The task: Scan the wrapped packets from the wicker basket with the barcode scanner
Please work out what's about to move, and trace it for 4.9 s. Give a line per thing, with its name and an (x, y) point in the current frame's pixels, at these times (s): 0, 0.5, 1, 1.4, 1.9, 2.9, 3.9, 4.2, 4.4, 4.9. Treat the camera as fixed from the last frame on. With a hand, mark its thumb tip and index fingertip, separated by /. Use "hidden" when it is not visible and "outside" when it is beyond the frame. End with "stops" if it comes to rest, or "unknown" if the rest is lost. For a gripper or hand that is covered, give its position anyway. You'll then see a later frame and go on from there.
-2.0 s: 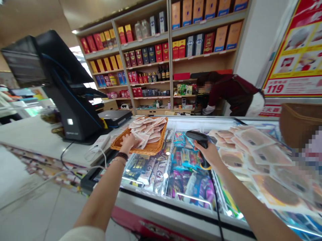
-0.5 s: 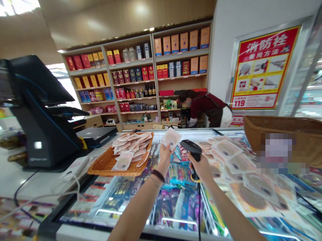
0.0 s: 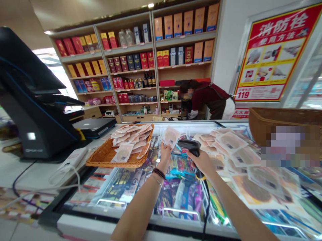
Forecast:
black handheld barcode scanner: (190, 146) (190, 147) (213, 143) (246, 147) (222, 145) (191, 144) (197, 144) (197, 144) (196, 146) (194, 147)
translucent wrapped packet: (171, 137) (169, 137) (176, 135) (213, 132) hidden hidden hidden hidden hidden hidden
translucent wrapped packet: hidden hidden hidden hidden hidden (123, 148) (168, 138) (171, 139) stops
left hand: (172, 143)/(167, 137) (171, 145)/(167, 138) (177, 141)/(174, 136) (214, 133)/(211, 131) (192, 142)/(194, 139) (127, 153)/(123, 145) (165, 137)/(163, 136) unknown
right hand: (186, 152)/(190, 158) (186, 152)/(189, 159) (206, 146)/(209, 152) (237, 150)/(239, 158) (215, 148)/(217, 154) (185, 148)/(188, 152) (190, 147)/(194, 152) (192, 148)/(195, 153) (193, 151)/(197, 157) (194, 154)/(197, 159)

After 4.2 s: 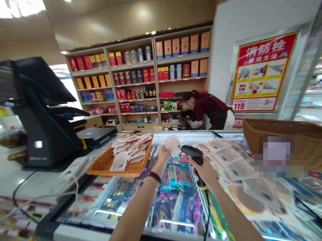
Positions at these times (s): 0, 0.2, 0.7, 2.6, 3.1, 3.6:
black handheld barcode scanner: (193, 153) (193, 155) (191, 157) (188, 148) (181, 153) (181, 153)
translucent wrapped packet: (119, 162) (119, 162) (119, 162) (119, 162) (123, 154) (127, 146)
right hand: (188, 157)/(191, 163) (190, 160)/(194, 167) (190, 163)/(193, 169) (185, 153)/(188, 159) (178, 158)/(182, 163) (178, 159)/(181, 163)

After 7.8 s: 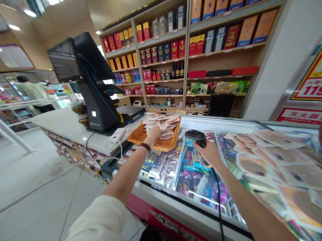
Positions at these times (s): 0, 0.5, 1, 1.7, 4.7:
black handheld barcode scanner: (197, 137) (198, 137) (205, 137) (236, 139) (204, 138)
right hand: (194, 143)/(196, 145) (196, 143)/(198, 147) (202, 142)/(204, 148) (229, 144)/(231, 151) (201, 144)/(204, 149)

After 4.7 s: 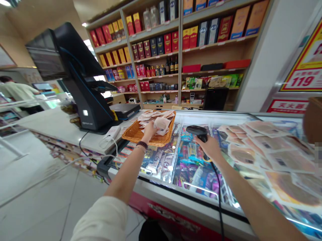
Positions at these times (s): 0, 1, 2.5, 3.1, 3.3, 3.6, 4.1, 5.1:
black handheld barcode scanner: (198, 132) (212, 132) (277, 139) (211, 126) (205, 128) (205, 132) stops
translucent wrapped packet: (161, 124) (187, 126) hidden hidden hidden hidden hidden hidden
translucent wrapped packet: hidden hidden hidden hidden hidden hidden (160, 129) (159, 122)
left hand: (159, 129)/(155, 125) (188, 129)/(184, 128) (254, 126)/(251, 127) (170, 118)/(170, 117) unknown
right hand: (195, 137)/(197, 142) (209, 138)/(212, 143) (267, 143)/(268, 153) (206, 132)/(209, 137) (201, 133)/(204, 138) (200, 136)/(203, 142) (200, 137)/(202, 143) (201, 139)/(202, 145)

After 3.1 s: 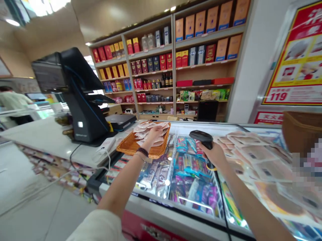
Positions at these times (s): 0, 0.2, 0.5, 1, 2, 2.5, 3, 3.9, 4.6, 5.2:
black handheld barcode scanner: (202, 138) (197, 139) (197, 143) (196, 143) (196, 143) (203, 142) (208, 143) (216, 143) (275, 151) (204, 139)
translucent wrapped packet: hidden hidden hidden (156, 140) (154, 133) (176, 126) (192, 137) (191, 135) (239, 138) hidden
right hand: (198, 143)/(201, 148) (193, 144)/(197, 149) (193, 148)/(196, 153) (193, 148)/(196, 154) (194, 150)/(196, 156) (199, 147)/(201, 153) (203, 148)/(206, 154) (211, 147)/(214, 153) (265, 156)/(266, 165) (199, 143)/(202, 148)

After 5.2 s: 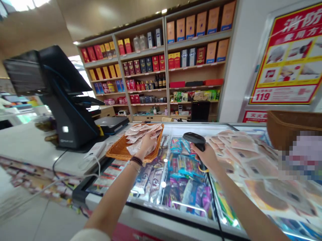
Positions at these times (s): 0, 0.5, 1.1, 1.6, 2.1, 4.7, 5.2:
black handheld barcode scanner: (196, 140) (193, 143) (195, 143) (200, 144) (198, 147) (180, 145) (199, 143)
translucent wrapped packet: (149, 143) (150, 141) (164, 124) (180, 139) (179, 139) hidden hidden
translucent wrapped packet: hidden hidden hidden hidden hidden (152, 135) (179, 131)
left hand: (156, 138)/(156, 134) (147, 145)/(144, 140) (161, 130)/(160, 125) (183, 144)/(178, 139) (182, 144)/(177, 139) (150, 140)/(147, 132) (177, 137)/(173, 129)
right hand: (191, 144)/(194, 150) (190, 148)/(193, 153) (191, 148)/(195, 152) (197, 148)/(199, 155) (196, 152)/(199, 159) (178, 151)/(180, 154) (194, 149)/(198, 155)

